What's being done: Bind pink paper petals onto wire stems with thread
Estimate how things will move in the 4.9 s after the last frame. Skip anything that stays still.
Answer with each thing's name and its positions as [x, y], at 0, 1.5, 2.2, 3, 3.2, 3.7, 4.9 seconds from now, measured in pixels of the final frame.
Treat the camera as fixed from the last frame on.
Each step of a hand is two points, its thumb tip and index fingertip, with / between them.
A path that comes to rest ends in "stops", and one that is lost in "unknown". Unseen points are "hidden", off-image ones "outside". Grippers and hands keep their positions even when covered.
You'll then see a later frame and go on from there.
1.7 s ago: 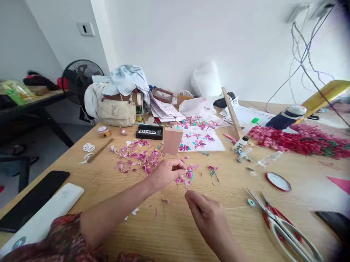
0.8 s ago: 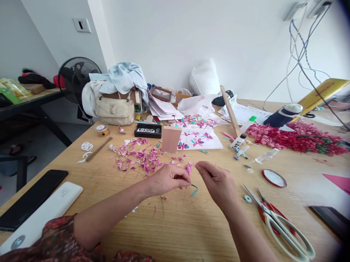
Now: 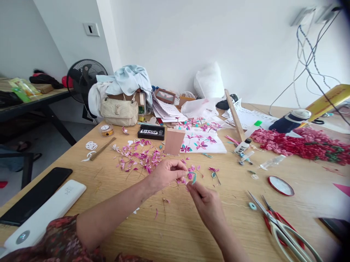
wire stem with teal thread-wrapped petals: [193, 177] [192, 183] [195, 191] [196, 182] [191, 174] [191, 178] [188, 171]
left hand: [189, 174]/[188, 175] [189, 179]/[190, 183] [192, 187]/[194, 192] [191, 179]/[191, 181] [187, 173]/[189, 176] [187, 177]/[185, 178] [185, 169]/[182, 172]
right hand: [189, 186]/[187, 193] [203, 186]/[197, 190] [203, 175]/[198, 179] [195, 175]/[192, 182] [188, 195]/[185, 203] [188, 176]/[187, 183] [183, 172]/[184, 173]

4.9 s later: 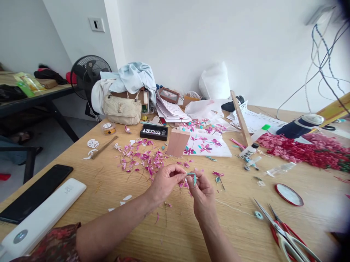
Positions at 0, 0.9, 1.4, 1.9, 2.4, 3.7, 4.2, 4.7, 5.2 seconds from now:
wire stem with teal thread-wrapped petals: [192, 176] [191, 178] [189, 184] [193, 177] [197, 183] [197, 180] [201, 185] [203, 195] [202, 196]
left hand: [190, 174]/[187, 177] [188, 177]/[187, 179] [184, 181]/[186, 186] [188, 176]/[187, 178] [192, 180]/[190, 181] [193, 177]/[191, 178] [195, 183]/[194, 184] [197, 191]/[197, 193] [197, 191]/[198, 196]
right hand: [188, 177]/[188, 178] [189, 178]/[187, 180] [189, 195]/[189, 204] [186, 196]/[185, 206] [191, 185]/[189, 192] [191, 195]/[189, 205] [199, 183]/[196, 190] [209, 175]/[206, 182] [211, 184]/[206, 188]

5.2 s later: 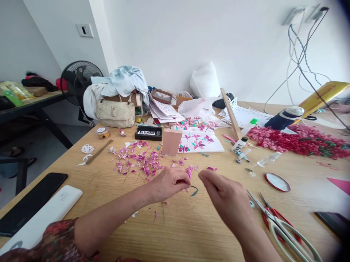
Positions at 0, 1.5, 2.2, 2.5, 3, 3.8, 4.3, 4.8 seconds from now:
wire stem with teal thread-wrapped petals: [195, 190] [191, 182] [183, 168] [183, 167] [185, 168] [188, 169] [187, 170] [179, 169]
left hand: [190, 186]/[191, 190] [188, 181]/[185, 181] [178, 166]/[176, 169] [179, 166]/[176, 170] [181, 170]/[180, 172] [181, 172]/[183, 170] [181, 170]/[182, 172] [172, 168]/[174, 172]
right hand: [202, 177]/[198, 182] [189, 171]/[189, 179] [176, 174]/[176, 170] [178, 170]/[178, 171] [181, 168]/[182, 170] [185, 168]/[188, 172] [184, 168]/[185, 172] [175, 179]/[175, 180]

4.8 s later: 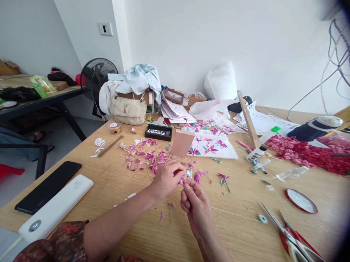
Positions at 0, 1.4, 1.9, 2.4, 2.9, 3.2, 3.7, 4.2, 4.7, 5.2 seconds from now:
wire stem with teal thread-wrapped petals: [189, 172] [210, 201] [205, 194] [204, 186] [205, 182] [212, 202] [206, 187] [208, 182] [211, 184] [219, 200]
left hand: [182, 170]/[184, 175] [203, 196]/[203, 198] [200, 190]/[202, 195] [197, 182]/[200, 187] [196, 180]/[198, 182] [206, 196]/[208, 203] [204, 186]/[205, 192] [200, 180]/[203, 183] [203, 182]/[205, 183] [209, 194]/[211, 198]
right hand: [185, 182]/[185, 184] [216, 177]/[213, 183] [215, 193]/[210, 199] [203, 204]/[199, 212] [195, 197]/[192, 206] [217, 187]/[214, 192] [212, 197]/[207, 205] [199, 205]/[195, 214] [202, 190]/[198, 197] [216, 181]/[213, 187]

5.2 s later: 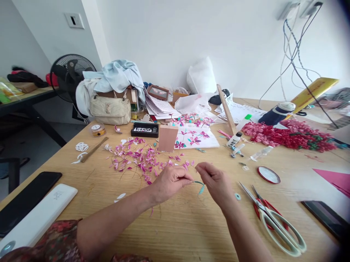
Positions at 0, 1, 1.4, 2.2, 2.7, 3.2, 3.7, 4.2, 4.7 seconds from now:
wire stem with teal thread-wrapped petals: [201, 186] [197, 178] [201, 180] [199, 176] [195, 170] [191, 168] [194, 169] [192, 170] [189, 170]
left hand: [192, 181]/[194, 184] [191, 175]/[192, 180] [193, 176]/[194, 180] [191, 172]/[192, 177] [190, 166]/[189, 170] [184, 165]/[185, 169] [184, 169]/[187, 170] [186, 170]/[185, 171] [182, 169]/[182, 171]
right hand: [198, 168]/[197, 175] [190, 190]/[189, 200] [194, 175]/[192, 182] [190, 180]/[187, 186] [196, 175]/[198, 160] [188, 167]/[190, 166] [189, 167]/[190, 166] [187, 168]/[188, 168] [184, 167]/[185, 169]

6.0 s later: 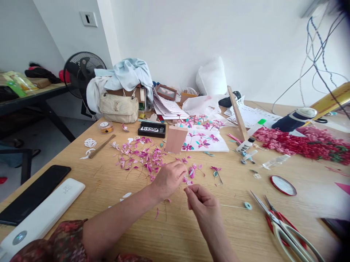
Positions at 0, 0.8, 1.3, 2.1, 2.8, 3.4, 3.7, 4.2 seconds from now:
wire stem with teal thread-wrapped petals: [190, 182] [198, 187] [201, 178] [203, 192] [211, 198] [207, 189] [205, 189] [203, 185]
left hand: [185, 171]/[188, 178] [196, 184]/[197, 190] [192, 176]/[195, 182] [200, 187]/[200, 194] [203, 191]/[204, 197] [200, 187]/[202, 192] [200, 183]/[201, 187] [200, 177]/[200, 181]
right hand: [187, 186]/[187, 195] [204, 188]/[199, 193] [191, 197]/[186, 204] [206, 186]/[202, 192] [211, 177]/[208, 181] [211, 183]/[206, 187] [202, 181]/[202, 187] [197, 183]/[198, 189]

